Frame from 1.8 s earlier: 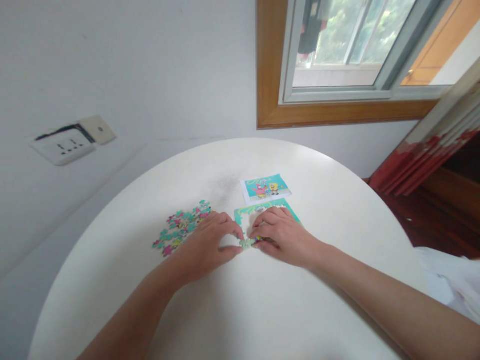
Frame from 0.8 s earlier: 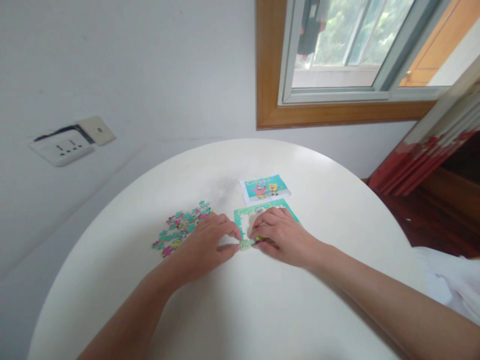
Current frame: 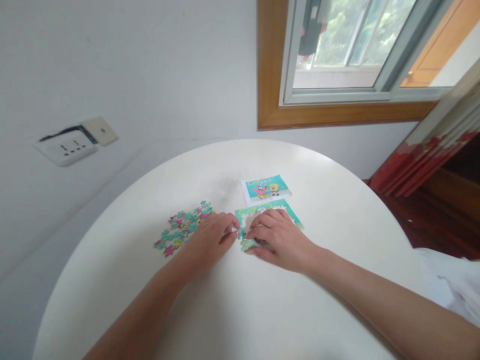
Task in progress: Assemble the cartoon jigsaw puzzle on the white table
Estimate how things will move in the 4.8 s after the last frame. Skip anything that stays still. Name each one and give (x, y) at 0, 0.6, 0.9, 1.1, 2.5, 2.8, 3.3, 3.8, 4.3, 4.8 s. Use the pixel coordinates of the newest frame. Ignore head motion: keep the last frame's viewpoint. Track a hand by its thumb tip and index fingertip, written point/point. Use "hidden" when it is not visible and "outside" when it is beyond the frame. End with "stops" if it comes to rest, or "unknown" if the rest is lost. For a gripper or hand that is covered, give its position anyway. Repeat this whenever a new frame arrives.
left hand: (232, 233)/(236, 230) (233, 233)/(237, 232) (235, 233)/(238, 232) (235, 235)/(237, 232) (234, 248)/(237, 241) stops
right hand: (251, 254)/(247, 240) (248, 252)/(246, 242) (249, 250)/(246, 242) (249, 250)/(245, 242) (257, 246)/(252, 242) (258, 246)/(251, 242) (257, 247)/(250, 241) (256, 248)/(251, 241) (262, 246)/(256, 238) (260, 245)/(256, 240)

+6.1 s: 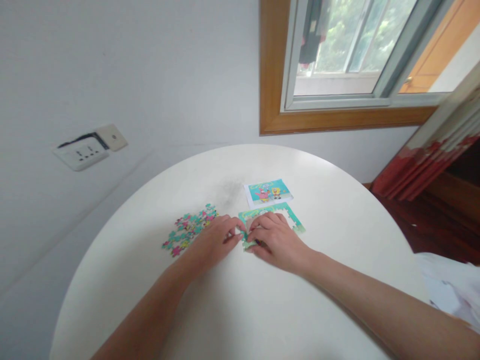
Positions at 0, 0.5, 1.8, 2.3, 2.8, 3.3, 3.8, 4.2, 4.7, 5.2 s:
strip of joined puzzle edge pieces: hidden (260, 241) (260, 241) (265, 239) (271, 238) stops
left hand: (237, 236)/(242, 232) (238, 237)/(243, 232) (238, 236)/(242, 232) (237, 236)/(243, 232) (235, 241)/(241, 235) (239, 250)/(241, 243) (237, 244)/(240, 243) (233, 235)/(240, 232) stops
right hand: (251, 251)/(248, 244) (250, 252)/(248, 243) (247, 253)/(248, 239) (253, 249)/(246, 246) (276, 229)/(264, 225) (257, 247)/(251, 241) (257, 247)/(252, 242) (247, 249)/(248, 244) (248, 247)/(249, 248) (245, 250)/(247, 244)

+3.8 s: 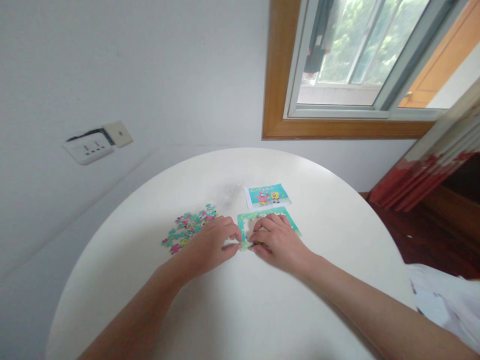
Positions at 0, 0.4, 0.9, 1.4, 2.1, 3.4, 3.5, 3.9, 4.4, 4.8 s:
left hand: (234, 245)/(238, 244) (231, 236)/(238, 234) (232, 234)/(238, 234) (232, 236)/(237, 237) (236, 242)/(233, 257) (260, 236)/(257, 241) (268, 232)/(268, 234) (297, 244)/(289, 229) (296, 238)/(290, 230) (294, 233)/(288, 235)
right hand: (254, 249)/(250, 244) (244, 250)/(245, 245) (245, 248)/(246, 250) (242, 251)/(244, 246) (244, 248)/(243, 245) (269, 224)/(268, 229) (284, 220)/(283, 225) (301, 224)/(304, 228) (303, 225)/(302, 225) (303, 224)/(301, 225)

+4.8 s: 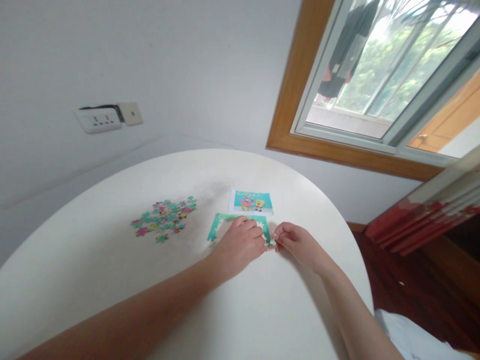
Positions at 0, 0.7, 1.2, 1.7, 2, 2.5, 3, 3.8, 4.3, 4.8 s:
pale green corner puzzle piece: (272, 244) (272, 244) (271, 246) (267, 241) (261, 245) (262, 244) (262, 245) (269, 247) stops
strip of joined puzzle edge pieces: (235, 247) (235, 247) (235, 247) (235, 247) (235, 247) (235, 247) (235, 247) (244, 247) (250, 247) (252, 247)
left hand: (266, 247)/(260, 248) (220, 231)/(221, 230) (204, 255)/(207, 252) (199, 231)/(204, 228) (204, 237)/(210, 234) (204, 237)/(212, 235) (205, 239)/(213, 236) (247, 254)/(253, 245) (258, 252)/(259, 246) (258, 251)/(259, 245)
right hand: (278, 240)/(276, 240) (274, 239)/(274, 241) (272, 238)/(273, 243) (269, 238)/(267, 240) (262, 245)/(261, 247) (264, 245)/(259, 243) (260, 252)/(259, 243) (279, 250)/(270, 247) (278, 250)/(273, 250) (274, 250)/(271, 247)

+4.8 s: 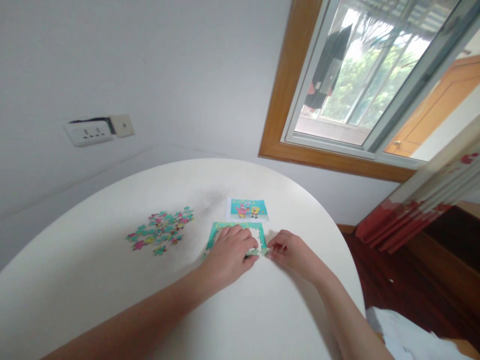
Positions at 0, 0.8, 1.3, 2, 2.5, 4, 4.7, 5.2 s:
strip of joined puzzle edge pieces: (251, 253) (251, 252) (251, 251) (251, 253) (235, 255) stops
left hand: (256, 257)/(257, 251) (255, 255)/(256, 254) (255, 254)/(258, 253) (256, 256)/(258, 254) (213, 248)/(219, 245) (214, 256)/(216, 252) stops
right hand: (271, 256)/(268, 252) (271, 258)/(268, 255) (269, 258)/(267, 252) (269, 258)/(267, 254) (263, 260)/(258, 248) (261, 257)/(256, 249) stops

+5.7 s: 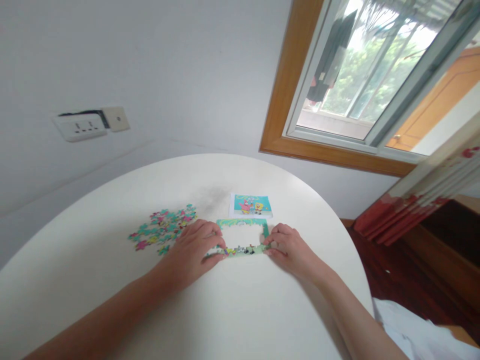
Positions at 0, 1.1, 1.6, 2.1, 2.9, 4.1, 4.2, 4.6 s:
pale green corner puzzle piece: hidden hidden (209, 260) (209, 262) (210, 262) (216, 252) stops
strip of joined puzzle edge pieces: (245, 250) (241, 253) (222, 253) stops
left hand: (222, 252)/(223, 249) (223, 252)/(226, 249) (212, 236)/(217, 234) (201, 262)/(204, 257) (201, 261)/(205, 258) (209, 243)/(215, 240) (209, 243)/(215, 242) (210, 245)/(216, 245)
right hand: (270, 251)/(265, 247) (271, 249)/(266, 247) (273, 242)/(265, 241) (220, 265)/(215, 256) (214, 269)/(212, 260) (220, 261)/(220, 251) stops

